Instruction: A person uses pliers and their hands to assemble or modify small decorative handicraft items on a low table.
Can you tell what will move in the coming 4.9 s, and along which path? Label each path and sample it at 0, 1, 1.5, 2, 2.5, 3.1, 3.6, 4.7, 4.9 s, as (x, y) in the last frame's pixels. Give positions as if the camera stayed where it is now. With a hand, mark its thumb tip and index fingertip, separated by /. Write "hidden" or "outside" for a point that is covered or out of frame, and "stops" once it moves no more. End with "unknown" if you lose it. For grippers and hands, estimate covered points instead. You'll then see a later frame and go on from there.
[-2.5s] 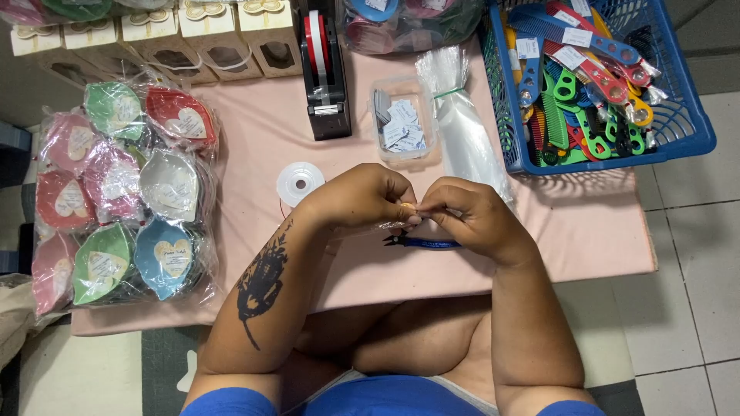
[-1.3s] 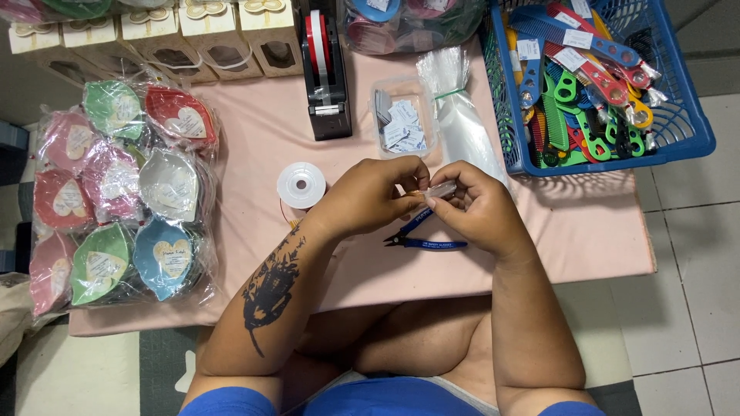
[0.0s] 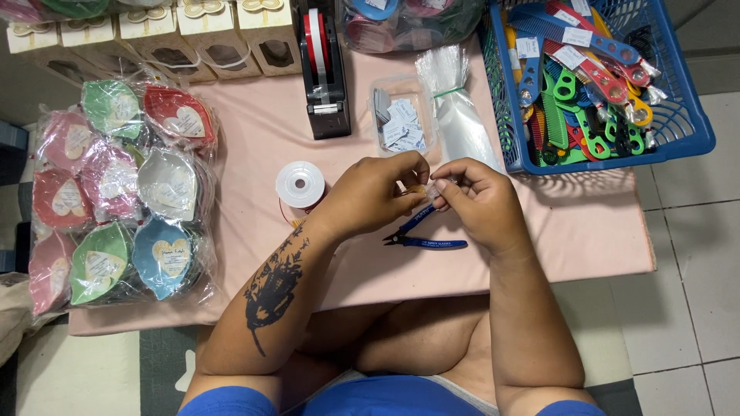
yellow comb in clear plastic sleeve: (358, 208) (359, 209) (369, 224) (365, 225) (366, 223) (347, 215) (348, 212) (371, 216) (366, 219)
left hand: (422, 200)/(422, 183) (419, 202)/(421, 190) (420, 208)/(419, 198) (417, 219)/(419, 210) (415, 212)/(414, 203) (413, 208)/(413, 193) (411, 206)/(408, 194) (408, 209)/(413, 223) (417, 211)/(409, 222)
right hand: (441, 182)/(435, 174) (443, 196)/(429, 193) (426, 214)/(420, 200) (420, 218)/(418, 211) (422, 205)/(419, 203) (427, 195)/(420, 194) (423, 198)/(420, 199) (427, 195)/(423, 198) (427, 200)/(424, 205)

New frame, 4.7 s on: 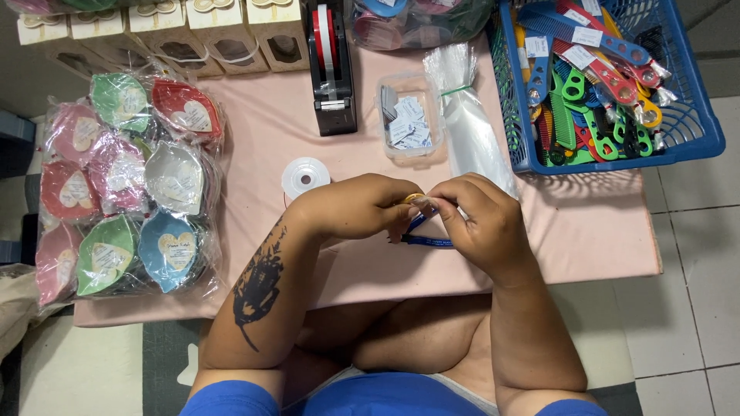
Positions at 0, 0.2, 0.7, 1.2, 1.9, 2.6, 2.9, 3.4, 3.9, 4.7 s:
yellow comb in clear plastic sleeve: (376, 214) (371, 217) (344, 218) (337, 226) (369, 227) (372, 230) (362, 234) stops
blue-handled cutting pliers: (419, 233) (419, 233) (419, 233) (419, 233) (419, 233) (419, 233) (419, 233) (423, 228) (434, 223) (395, 225)
red twist tie piece: hidden hidden hidden hidden hidden hidden hidden hidden (322, 214) (321, 195)
left hand: (413, 208)/(417, 222) (422, 210)/(414, 221) (407, 220)/(397, 205) (399, 219)/(396, 209) (393, 216)/(395, 200) (307, 247)/(324, 236) (311, 241)/(317, 240) (301, 234)/(304, 234) (311, 221)/(316, 213) (323, 209)/(326, 197)
right hand: (432, 194)/(428, 197) (433, 199)/(430, 204) (429, 210)/(424, 208) (413, 209)/(408, 211) (426, 194)/(424, 188) (431, 183)/(429, 179) (433, 203)/(433, 191) (446, 244)/(439, 230) (434, 235)/(440, 232) (382, 225)/(401, 224)

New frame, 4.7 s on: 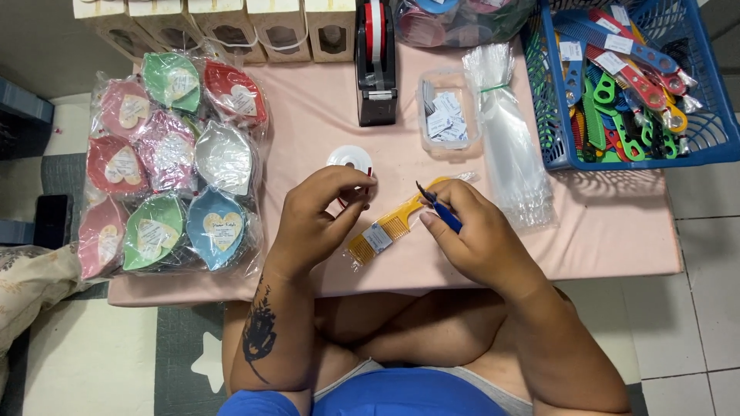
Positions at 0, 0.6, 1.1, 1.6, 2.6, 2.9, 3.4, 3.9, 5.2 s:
blue-handled cutting pliers: (443, 211) (411, 202) (410, 204) (411, 206) (412, 207) (414, 207) (413, 208) (411, 211) (406, 215)
red twist tie piece: (369, 181) (372, 194) (376, 200) (378, 203) (379, 204) (380, 205) (379, 205) (375, 210) (371, 215)
left hand: (369, 196)/(376, 182) (370, 209)/(378, 186) (376, 214)/(385, 190) (379, 219)/(389, 193) (380, 223)/(390, 195) (379, 224)/(389, 197) (379, 218)/(389, 201) (368, 206)/(386, 205) (365, 201)/(379, 204)
right hand: (425, 213)/(442, 213) (413, 210)/(415, 184) (413, 211)/(415, 186) (417, 204)/(422, 191) (412, 198)/(431, 194) (406, 201)/(440, 201) (411, 200)/(439, 202) (411, 202)/(436, 205) (406, 205)/(430, 208)

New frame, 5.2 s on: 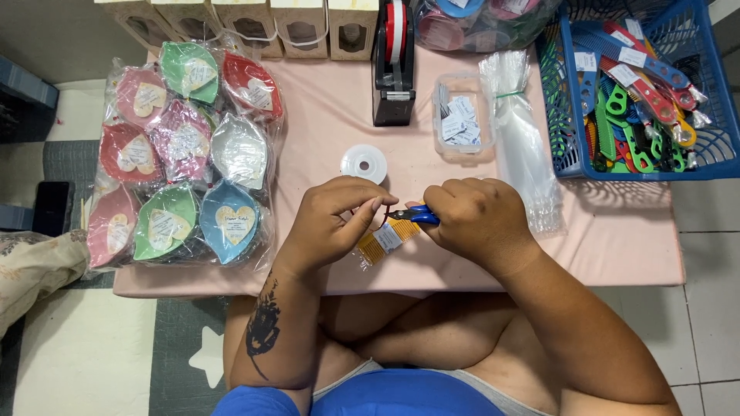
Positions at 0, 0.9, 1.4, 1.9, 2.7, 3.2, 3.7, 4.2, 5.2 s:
red twist tie piece: (386, 213) (387, 213) (386, 212) (386, 213) (381, 217) (379, 218) (380, 218) (399, 189) (393, 194)
left hand: (381, 199)/(395, 203) (381, 200)/(395, 201) (378, 196)/(394, 199) (378, 199)/(394, 202) (386, 206)/(387, 206) (380, 208)/(377, 211) (382, 207)/(380, 210) (387, 201)/(392, 199) (385, 203)/(386, 214)
right hand: (418, 205)/(442, 209) (416, 204)/(442, 207) (416, 202)/(441, 207) (413, 206)/(439, 209) (412, 207)/(437, 211) (418, 204)/(431, 212) (414, 205)/(430, 210) (428, 199)/(439, 201) (410, 222)/(422, 228)

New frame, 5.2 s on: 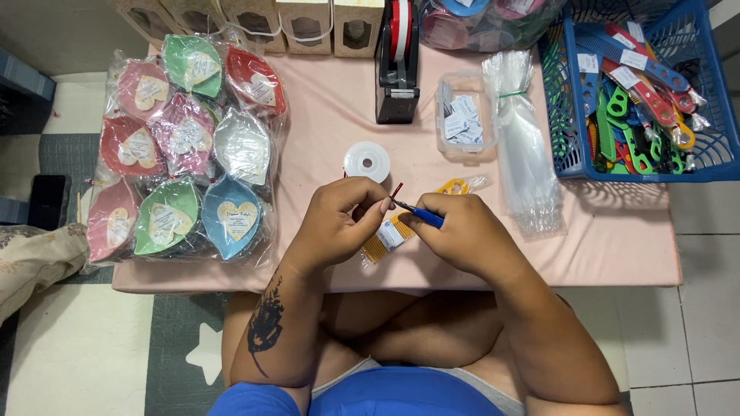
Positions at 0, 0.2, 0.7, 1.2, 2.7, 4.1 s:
blue-handled cutting pliers: (424, 215) (415, 203) (413, 201) (412, 200) (414, 212) (420, 215)
left hand: (388, 200)/(388, 212) (380, 195)/(381, 204) (377, 191)/(379, 201) (375, 192)/(377, 201) (379, 195)/(379, 207) (386, 207)/(380, 222)
right hand: (411, 220)/(423, 227) (411, 190)/(437, 206) (418, 189)/(435, 205) (407, 184)/(433, 202) (403, 213)/(413, 219) (417, 213)/(430, 217)

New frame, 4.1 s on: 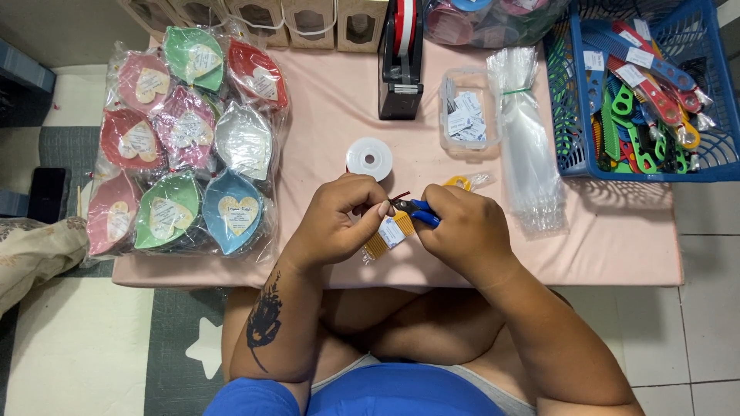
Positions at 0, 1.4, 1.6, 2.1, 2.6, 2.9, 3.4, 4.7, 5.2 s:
yellow comb in clear plastic sleeve: (407, 222) (407, 222) (407, 222) (418, 209) (429, 196) (426, 196) (442, 173) (435, 194) (436, 188)
blue-handled cutting pliers: (422, 213) (455, 237) (463, 234) (472, 231) stops
red twist tie piece: (399, 196) (415, 199) (428, 202) (494, 176) (517, 162) (511, 166) (529, 154) (501, 179) hidden
left hand: (389, 203)/(383, 218) (412, 201)/(417, 196) (424, 203)/(424, 201) (498, 178)/(493, 177) (468, 192)/(462, 169) (458, 187)/(454, 170) (491, 167)/(492, 153) (498, 168)/(504, 161) (502, 176)/(511, 159)
right hand: (419, 210)/(433, 214) (448, 247)/(455, 216) (448, 247)/(462, 214) (495, 178)/(494, 170) (525, 161)/(521, 160) (516, 167)/(515, 166) (538, 164)/(532, 161) (502, 180)/(502, 179) (507, 171)/(506, 174)

